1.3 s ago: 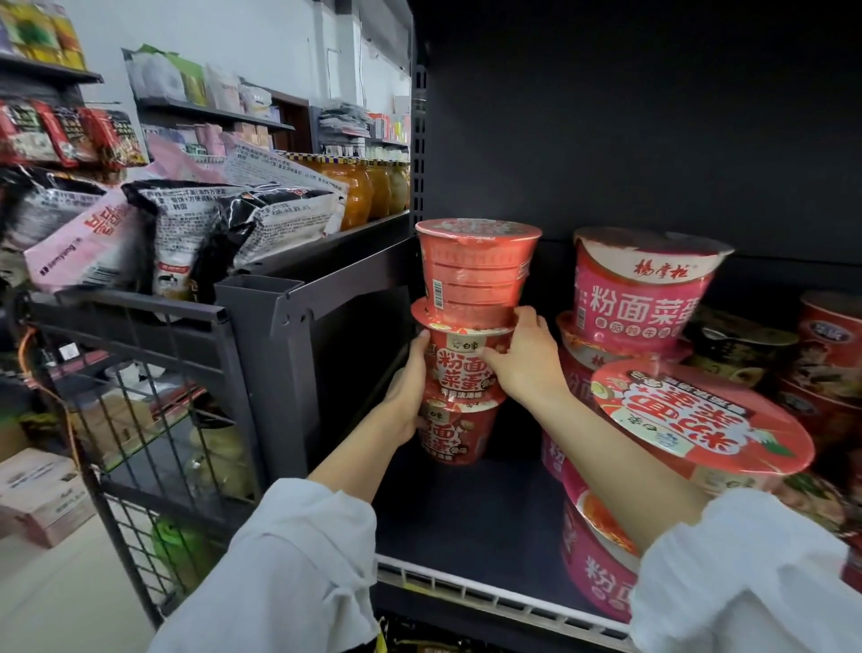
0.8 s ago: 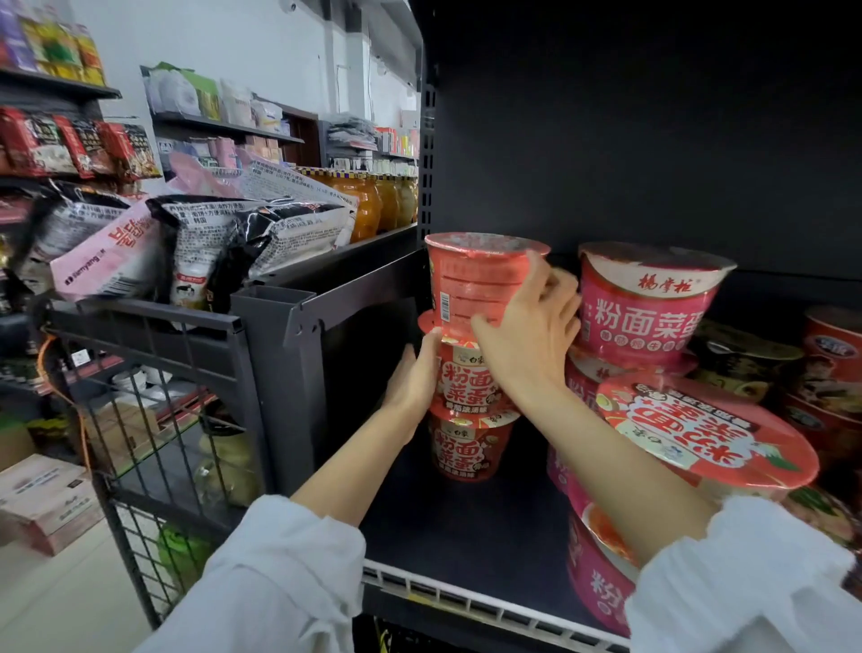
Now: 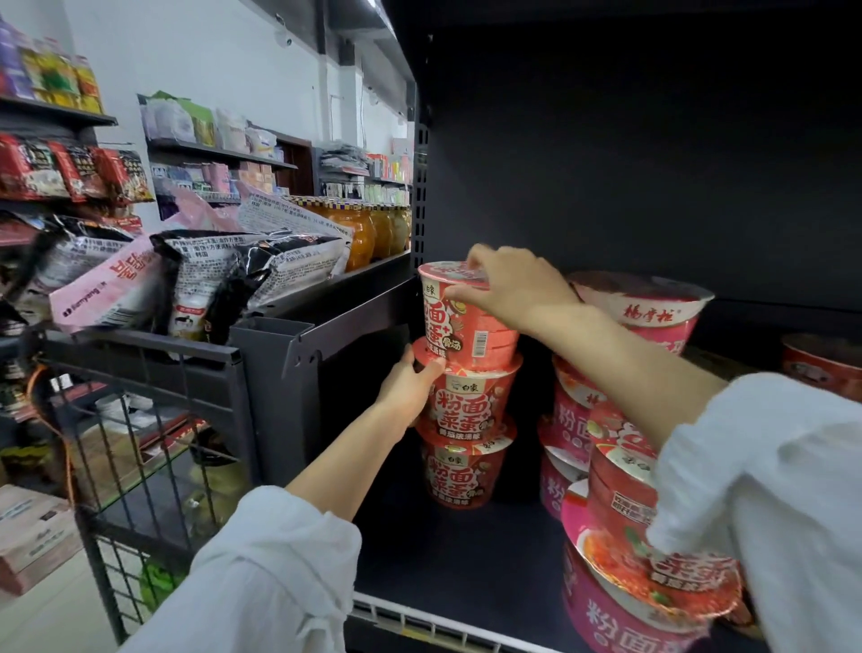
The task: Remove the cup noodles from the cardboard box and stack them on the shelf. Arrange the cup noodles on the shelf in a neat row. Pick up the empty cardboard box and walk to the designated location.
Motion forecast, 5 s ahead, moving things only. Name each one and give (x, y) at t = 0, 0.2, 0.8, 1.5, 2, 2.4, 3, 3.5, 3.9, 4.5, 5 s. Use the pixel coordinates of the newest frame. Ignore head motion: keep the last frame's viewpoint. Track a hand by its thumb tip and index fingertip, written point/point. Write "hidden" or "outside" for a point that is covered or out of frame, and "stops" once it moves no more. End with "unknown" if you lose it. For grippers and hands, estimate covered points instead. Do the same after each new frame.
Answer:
left hand: (442, 352)/(406, 339) (443, 350)/(410, 337) (443, 352)/(412, 338) (443, 354)/(412, 344) (499, 409)/(486, 400) outside unknown
right hand: (446, 286)/(471, 273) (452, 287)/(449, 275) (471, 289)/(473, 285) (483, 295)/(476, 275) (576, 393)/(543, 371) outside unknown

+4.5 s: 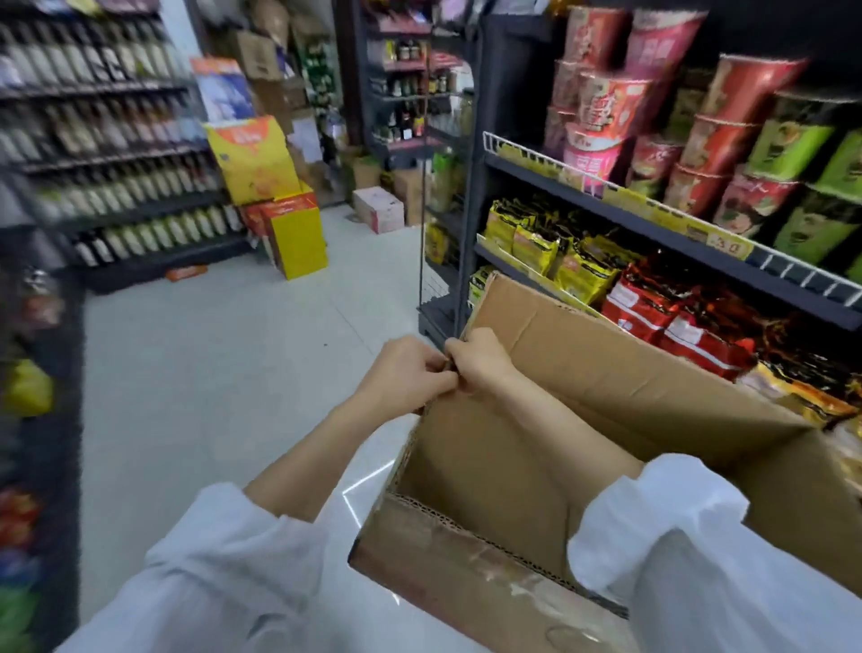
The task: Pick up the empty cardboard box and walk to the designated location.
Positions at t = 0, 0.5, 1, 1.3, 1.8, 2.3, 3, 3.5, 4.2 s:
empty brown cardboard box: (606, 471) (280, 271) (280, 190) (283, 168) (265, 127) (261, 116) (260, 139) (261, 148) (258, 147)
left hand: (450, 381)/(437, 394) (316, 246)/(309, 247) (275, 187)/(268, 148) (285, 156)/(264, 134) (269, 126)/(251, 108) (254, 126)/(237, 113) (224, 152)/(225, 150) (220, 164)/(222, 166) (214, 162)/(216, 163)
right hand: (452, 348)/(455, 362) (321, 241)/(311, 238) (287, 161)/(279, 162) (280, 138)/(274, 140) (265, 109)/(259, 112) (249, 111)/(247, 113) (225, 150)/(225, 149) (220, 164)/(219, 164) (219, 161)/(219, 163)

